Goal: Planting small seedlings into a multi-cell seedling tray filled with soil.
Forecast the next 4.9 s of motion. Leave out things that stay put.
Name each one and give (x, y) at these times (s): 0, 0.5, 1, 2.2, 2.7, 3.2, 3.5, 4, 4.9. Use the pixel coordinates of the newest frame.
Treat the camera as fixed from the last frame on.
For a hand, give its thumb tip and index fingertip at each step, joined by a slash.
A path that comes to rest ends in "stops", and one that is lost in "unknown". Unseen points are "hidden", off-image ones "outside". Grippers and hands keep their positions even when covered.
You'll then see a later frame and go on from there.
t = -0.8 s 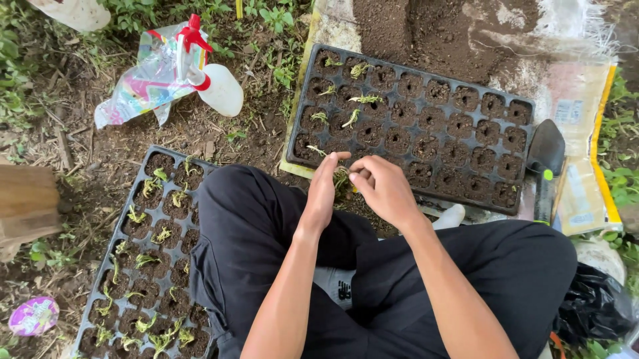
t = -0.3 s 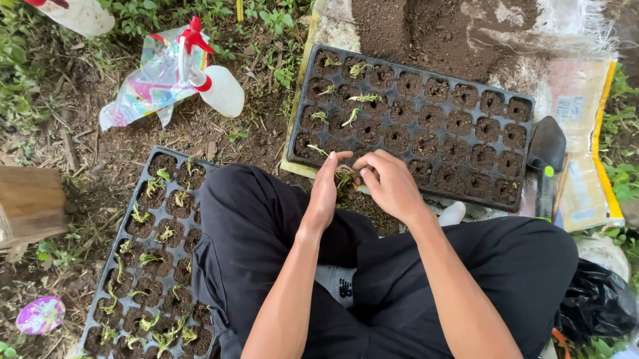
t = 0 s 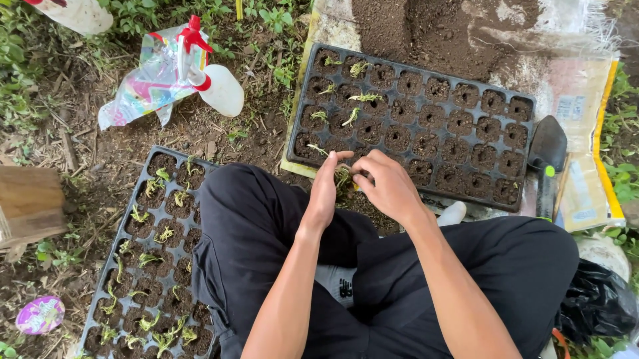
single thin green seedling: hidden (360, 151) (354, 157) (354, 150) (356, 144) (364, 123) stops
left hand: (327, 154)/(346, 155) (343, 160)/(360, 162) (356, 166)/(357, 165) (341, 153)/(356, 151) (337, 152)/(351, 148) (339, 151)/(351, 149) (341, 151)/(352, 149) (332, 150)/(348, 145) (331, 155)/(354, 154)
right hand: (358, 176)/(354, 177) (371, 162)/(364, 162) (361, 169)/(358, 168) (362, 157)/(359, 150) (365, 146)/(364, 142) (372, 126)/(374, 124) (371, 128)/(372, 127) (365, 144)/(365, 138) (346, 186)/(337, 180)

